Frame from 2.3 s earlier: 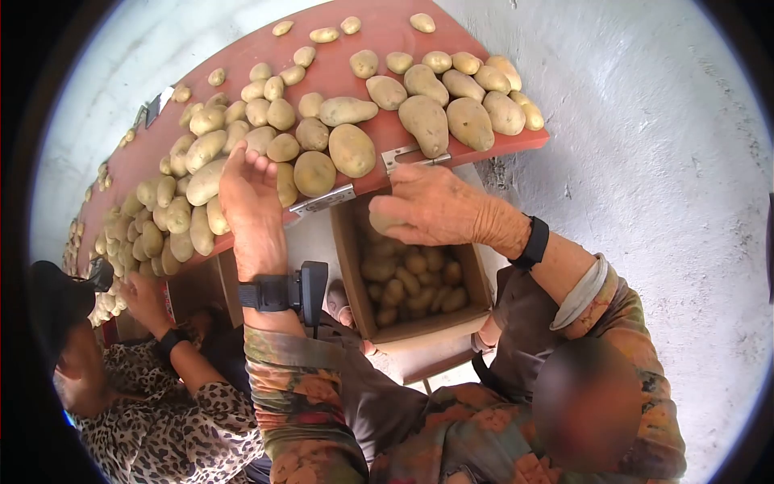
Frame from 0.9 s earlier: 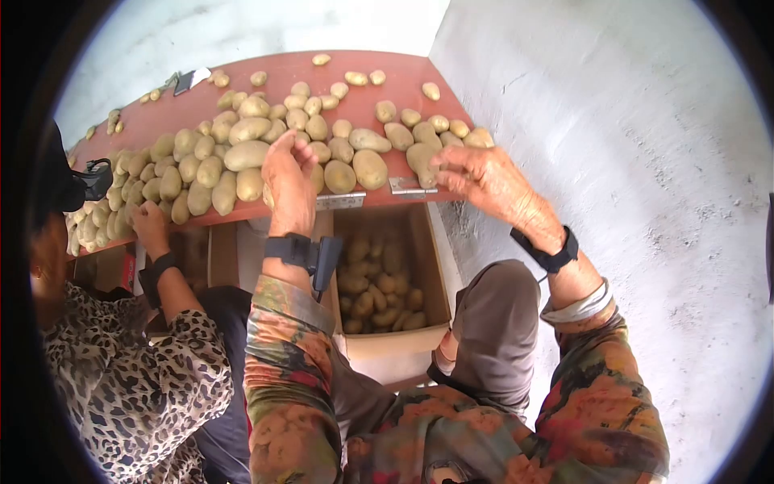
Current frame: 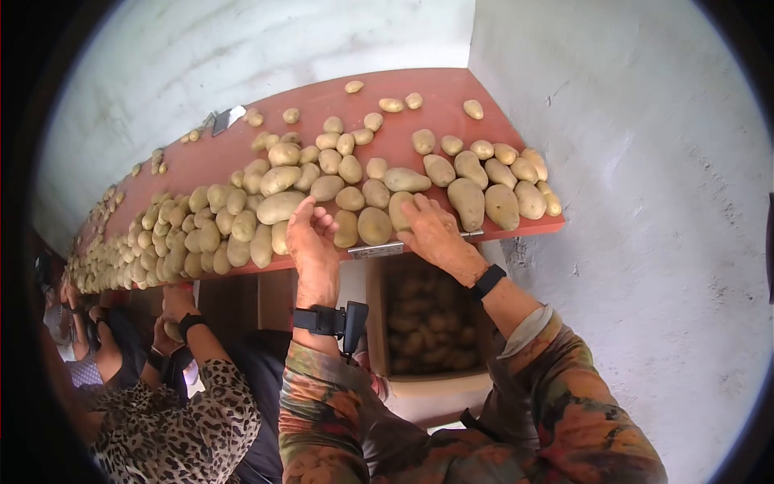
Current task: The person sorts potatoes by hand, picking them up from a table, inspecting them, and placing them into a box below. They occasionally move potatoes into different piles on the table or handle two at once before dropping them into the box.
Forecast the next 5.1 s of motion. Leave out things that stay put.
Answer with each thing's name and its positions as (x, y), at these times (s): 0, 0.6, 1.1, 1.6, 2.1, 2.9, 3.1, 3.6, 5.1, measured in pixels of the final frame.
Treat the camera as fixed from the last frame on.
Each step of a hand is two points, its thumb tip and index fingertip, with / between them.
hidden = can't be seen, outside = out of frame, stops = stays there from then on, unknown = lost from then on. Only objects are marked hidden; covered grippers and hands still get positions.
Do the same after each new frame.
oval yellow potato: (402, 211) (411, 217) (411, 228) (424, 256) hidden hidden hidden hidden hidden
left hand: (308, 202)/(313, 197) (330, 202)/(336, 197) (348, 198)/(352, 194) (346, 198)/(350, 193) (354, 197)/(358, 193) (348, 198)/(352, 193) (347, 198)/(351, 193) (354, 198)/(358, 193) (340, 202)/(344, 198)
right hand: (407, 234)/(409, 208) (420, 232)/(416, 208) (418, 247)/(414, 215) (441, 275)/(421, 239) (446, 283)/(433, 273) (457, 227)/(466, 203) (459, 223)/(465, 199) (472, 224)/(467, 194) (432, 264)/(423, 258)

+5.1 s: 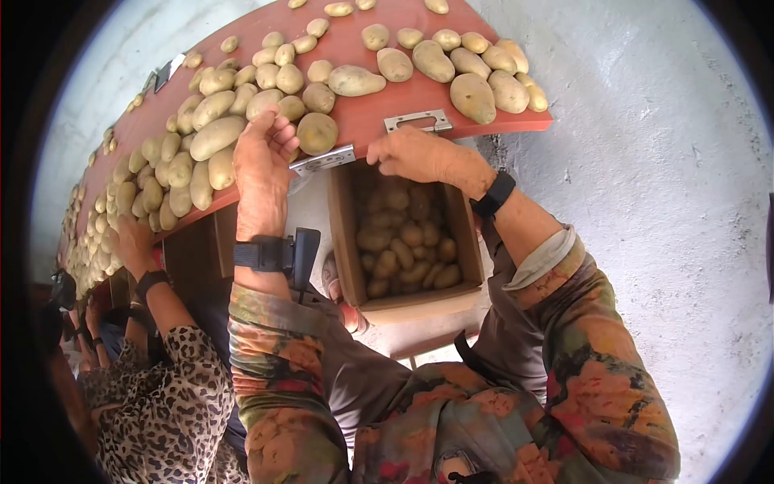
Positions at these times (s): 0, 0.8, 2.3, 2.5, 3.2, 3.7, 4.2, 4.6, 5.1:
round brownish potato: (317, 133) (317, 133) (407, 203) hidden hidden hidden hidden hidden hidden
long pale tapered potato: (356, 81) (356, 81) (356, 81) (356, 81) (356, 81) (346, 89) (357, 110) (379, 182) hidden
left hand: (266, 113)/(274, 108) (284, 119)/(287, 113) (305, 108)/(313, 103) (301, 110)/(309, 104) (258, 121)/(264, 115) (199, 152)/(204, 145) (249, 124)/(256, 116) (260, 119)/(269, 112) (261, 116)/(269, 110)
right hand: (389, 168)/(379, 163) (339, 132)/(341, 115) (419, 209)/(411, 196) (400, 203)/(395, 193) (354, 91)/(344, 60) (355, 95)/(350, 69) (343, 115)/(344, 87) (374, 199)/(351, 176) (403, 203)/(387, 187)

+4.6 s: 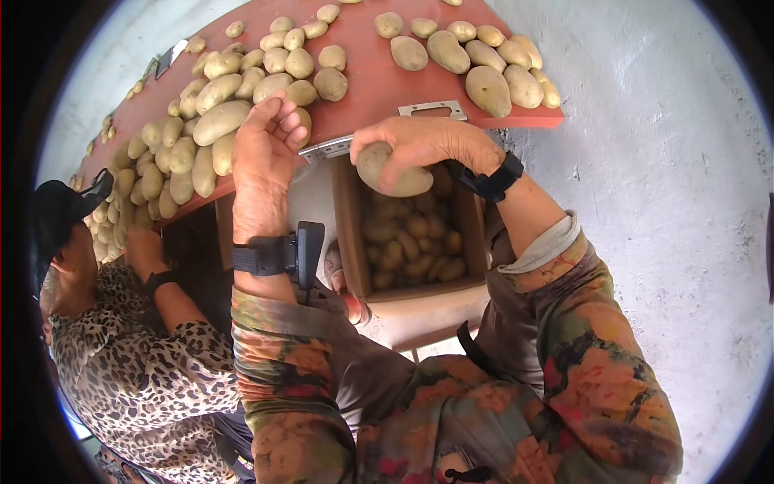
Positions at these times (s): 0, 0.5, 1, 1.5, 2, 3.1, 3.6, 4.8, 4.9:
small dark potato: (330, 83) (330, 83) (330, 83) (330, 83) (330, 83) (376, 105) (402, 160) hidden hidden
left hand: (272, 101)/(282, 95) (273, 98)/(282, 92) (242, 108)/(250, 99) (239, 104)/(247, 96) (219, 118)/(225, 109) (214, 119)/(220, 111) (224, 114)/(231, 103) (213, 119)/(221, 111) (214, 119)/(221, 111)
right hand: (390, 188)/(365, 163) (415, 193)/(399, 176) (405, 194)/(391, 176) (393, 199)/(381, 180) (347, 107)/(339, 84) (381, 117)/(367, 96) (412, 174)/(385, 147) (332, 70)/(322, 50) (322, 61)/(317, 42)

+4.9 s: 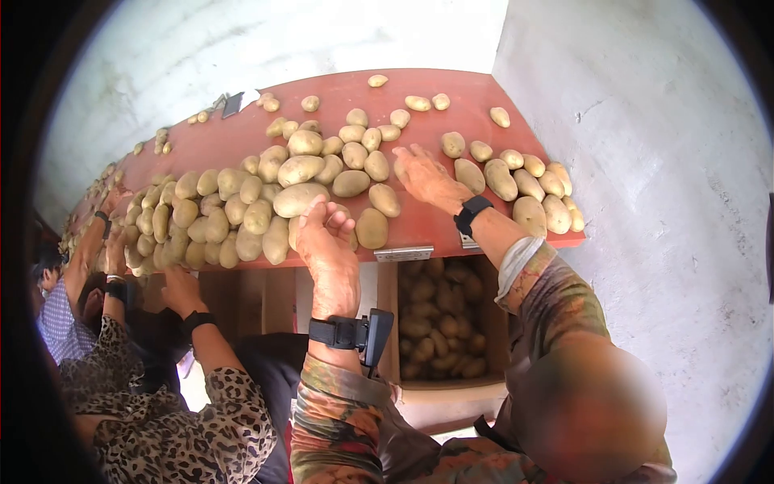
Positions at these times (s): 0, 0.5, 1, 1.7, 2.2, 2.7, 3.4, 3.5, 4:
small pale potato: (400, 171) (408, 170) (422, 193) (446, 234) (509, 300) (513, 292) hidden hidden hidden
small oval tan potato: (385, 200) (385, 200) (385, 200) (411, 206) (465, 290) hidden hidden hidden hidden
left hand: (317, 204)/(322, 197) (317, 202)/(321, 195) (326, 199)/(331, 193) (330, 199)/(335, 192) (339, 198)/(344, 191) stops
right hand: (406, 174)/(403, 153) (410, 179)/(408, 167) (411, 211)/(396, 180) (425, 222)/(404, 197) (481, 295)/(459, 282) (482, 288)/(481, 273) (481, 300)/(476, 281) (480, 305)/(474, 286) (473, 302)/(466, 283)

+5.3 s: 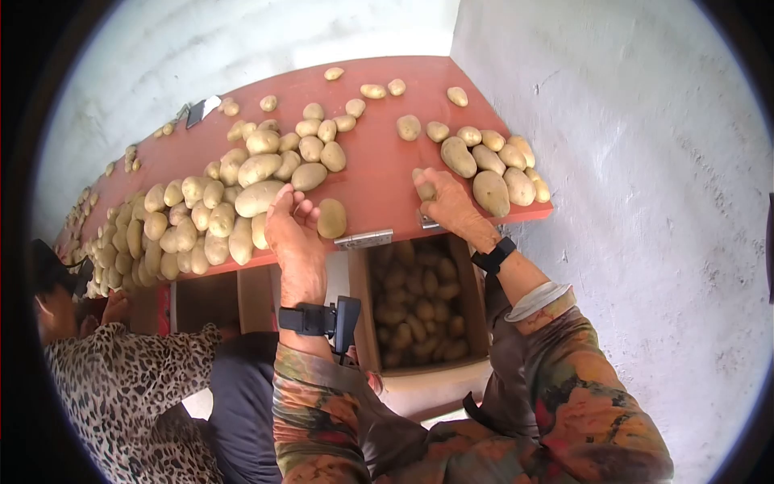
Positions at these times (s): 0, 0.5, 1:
oval golden-brown potato: (331, 218) (409, 253) hidden
right hand: (428, 207)/(424, 184) (416, 247)/(407, 238) (437, 265)/(430, 260)

